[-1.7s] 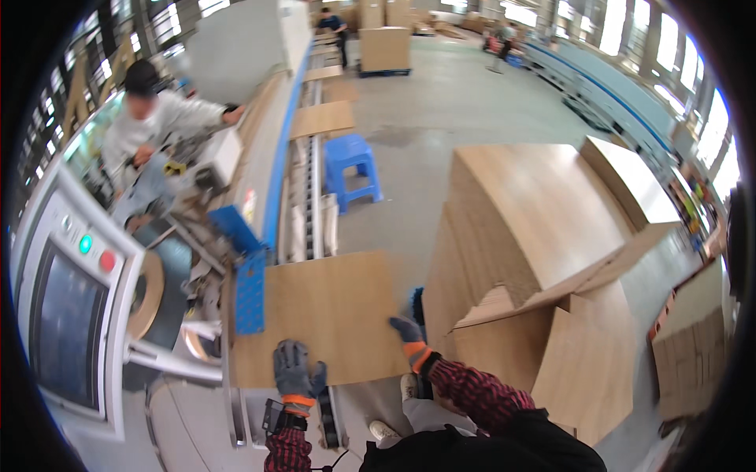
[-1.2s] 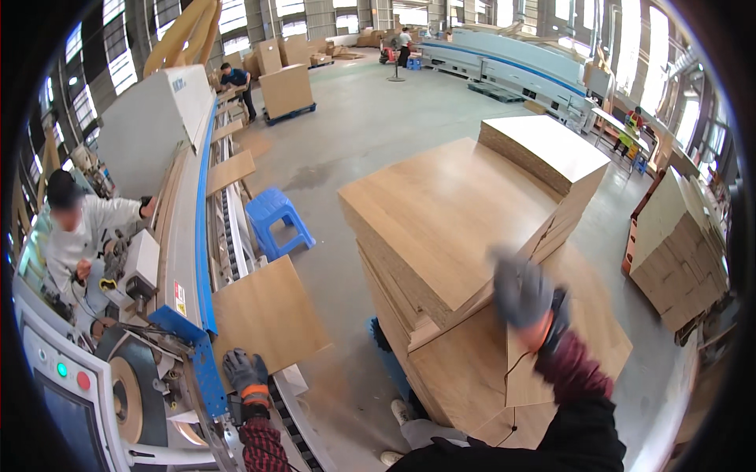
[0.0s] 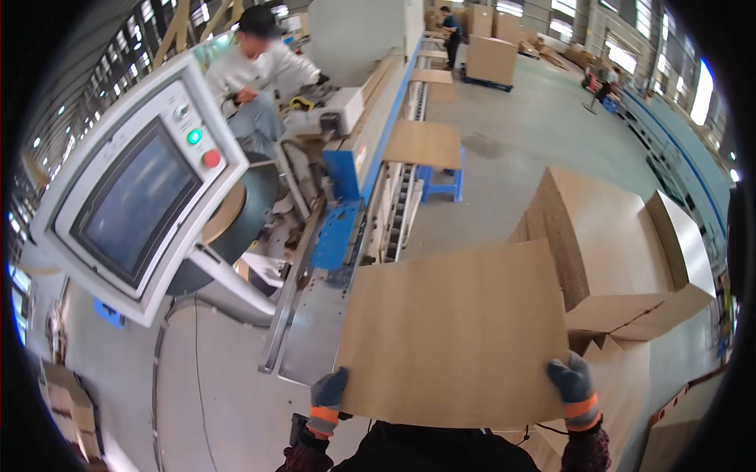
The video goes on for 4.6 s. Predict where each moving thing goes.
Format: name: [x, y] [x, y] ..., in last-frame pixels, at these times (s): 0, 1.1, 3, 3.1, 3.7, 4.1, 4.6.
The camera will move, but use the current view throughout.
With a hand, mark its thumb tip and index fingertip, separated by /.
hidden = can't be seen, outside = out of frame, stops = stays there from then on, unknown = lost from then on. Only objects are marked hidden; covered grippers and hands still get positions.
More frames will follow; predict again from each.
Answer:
light wood panel: [455, 336] [409, 237] [447, 83] stops
light wood panel: [611, 232] [611, 232] [405, 344] [397, 342] [394, 268] [407, 227] [450, 89]
left hand: [342, 370]/[346, 375] [381, 265]/[371, 247] [316, 382]/[311, 374] [309, 380]/[301, 373] [382, 309]/[371, 290] [387, 255]/[375, 239] [581, 283]/[555, 258]
right hand: [552, 364]/[546, 357] [453, 272]/[458, 272] [509, 336]/[507, 334] [495, 339]/[491, 338] [452, 288]/[453, 291] [556, 330]/[558, 321] [655, 256]/[661, 270]

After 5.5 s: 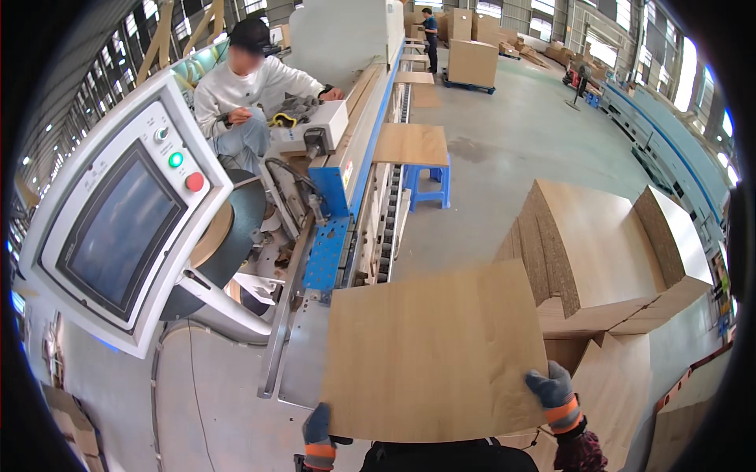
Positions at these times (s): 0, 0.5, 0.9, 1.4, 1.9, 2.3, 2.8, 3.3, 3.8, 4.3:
light wood panel: [435, 354] [370, 340] [383, 280] [405, 230] [425, 91] stops
light wood panel: [597, 242] [597, 242] [597, 242] [597, 242] [585, 245] [533, 292] [407, 363] [375, 302] [396, 241] [423, 109]
light wood panel: hidden hidden hidden hidden hidden [598, 234] [598, 234] [598, 234] [598, 234] [590, 247]
left hand: [325, 405]/[330, 402] [374, 394]/[348, 380] [375, 324]/[357, 311] [399, 269]/[386, 260] [558, 274]/[534, 274] [442, 338]/[447, 328] [312, 409]/[306, 405] [387, 350]/[373, 333] [390, 272]/[375, 256] [557, 286]/[551, 280]
right hand: [531, 374]/[528, 367] [440, 374]/[443, 372] [444, 308]/[441, 311] [573, 353]/[575, 338] [642, 256]/[648, 266] [612, 326]/[608, 328] [499, 377]/[494, 375] [448, 331]/[441, 331] [500, 333]/[504, 319] [643, 253]/[654, 261]

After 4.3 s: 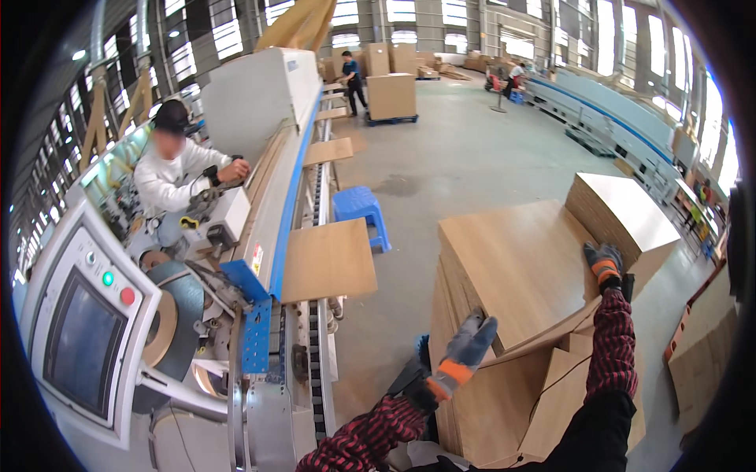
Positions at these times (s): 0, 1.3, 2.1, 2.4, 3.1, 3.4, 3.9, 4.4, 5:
light wood panel: [520, 265] [303, 412] [328, 300] [318, 145] stops
light wood panel: hidden [526, 269] [526, 269] [518, 271] [407, 406] [328, 437] [310, 380] [326, 318] [319, 150]
left hand: [487, 321]/[483, 313] [331, 457]/[312, 445] [328, 340]/[315, 329] [490, 323]/[484, 329] [309, 448]/[319, 442] outside/[258, 468] [330, 418]/[312, 405] [318, 350]/[301, 340] [469, 308]/[467, 314]
right hand: [589, 244]/[605, 246] [403, 414]/[404, 409] [468, 369]/[467, 359] [582, 245]/[599, 246] [516, 390]/[510, 384] [420, 429]/[423, 427] [390, 382]/[389, 383] [448, 385]/[449, 376] [577, 258]/[593, 260]

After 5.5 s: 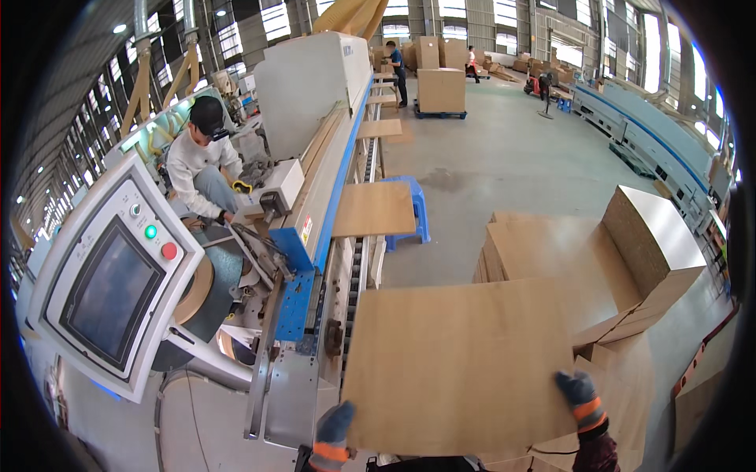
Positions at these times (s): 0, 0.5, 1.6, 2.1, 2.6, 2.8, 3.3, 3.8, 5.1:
light wood panel: [458, 366] [336, 397] [373, 272] [360, 219] stops
light wood panel: [561, 262] [561, 262] [561, 262] [545, 276] [416, 395] [356, 408] [361, 365] [370, 302] [385, 151]
left hand: [346, 408]/[353, 406] [340, 444]/[319, 429] [375, 310]/[365, 302] [506, 298]/[490, 309] [329, 431]/[335, 430] [303, 442]/[282, 439] [355, 405]/[343, 387] [352, 331]/[340, 317] [490, 300]/[483, 277]
right hand: [556, 374]/[552, 375] [427, 402]/[428, 403] [591, 282]/[603, 270] [611, 279]/[626, 284] [528, 393]/[524, 390] [455, 413]/[452, 416] [408, 379]/[409, 383] [625, 302]/[627, 305] [660, 269]/[650, 278]

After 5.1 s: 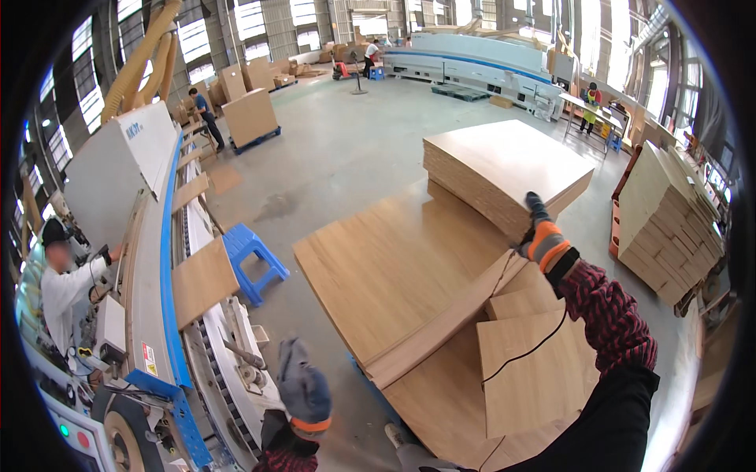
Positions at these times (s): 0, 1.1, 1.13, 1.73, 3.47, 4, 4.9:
light wood panel: [510, 159] [473, 218] [473, 219] [384, 395] [171, 201] stops
light wood panel: hidden hidden hidden [466, 225] [465, 230] [477, 271] outside
small stack of wood panels: [508, 172] [471, 232] [471, 233] [472, 238] [469, 229] [450, 264] [477, 180]
left hand: [313, 366]/[297, 342] [375, 268]/[348, 255] [372, 276]/[345, 262] outside [366, 252]/[362, 247] [326, 305]/[332, 309] outside
right hand: [526, 194]/[518, 207] [577, 263]/[589, 255] [577, 269]/[589, 259] [522, 343]/[516, 342] [563, 233]/[579, 238] [557, 264]/[563, 275] [482, 386]/[473, 369]

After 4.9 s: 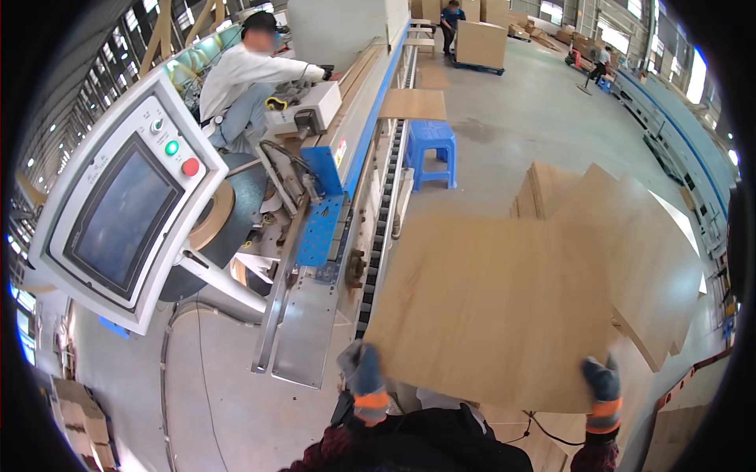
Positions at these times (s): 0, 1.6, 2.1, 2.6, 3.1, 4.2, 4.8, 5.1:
light wood panel: [494, 313] [415, 68] stops
light wood panel: [644, 260] [638, 257] [622, 287] [440, 331] [343, 296] [414, 152] stops
light wood panel: hidden hidden hidden [622, 258] [622, 258] [624, 257] [453, 319] [395, 320]
left hand: [367, 344]/[361, 345] [554, 259]/[536, 233] [526, 281]/[522, 290] [331, 366]/[334, 376] [368, 349]/[351, 337] [538, 220]/[533, 233] [346, 355]/[348, 362] [337, 361]/[313, 351]
right hand: [586, 361]/[588, 345] [646, 350]/[656, 351] [668, 362]/[665, 362] [546, 367]/[547, 367] [440, 338]/[442, 338] [659, 331]/[655, 330] [543, 365]/[542, 355] [480, 359]/[477, 353]

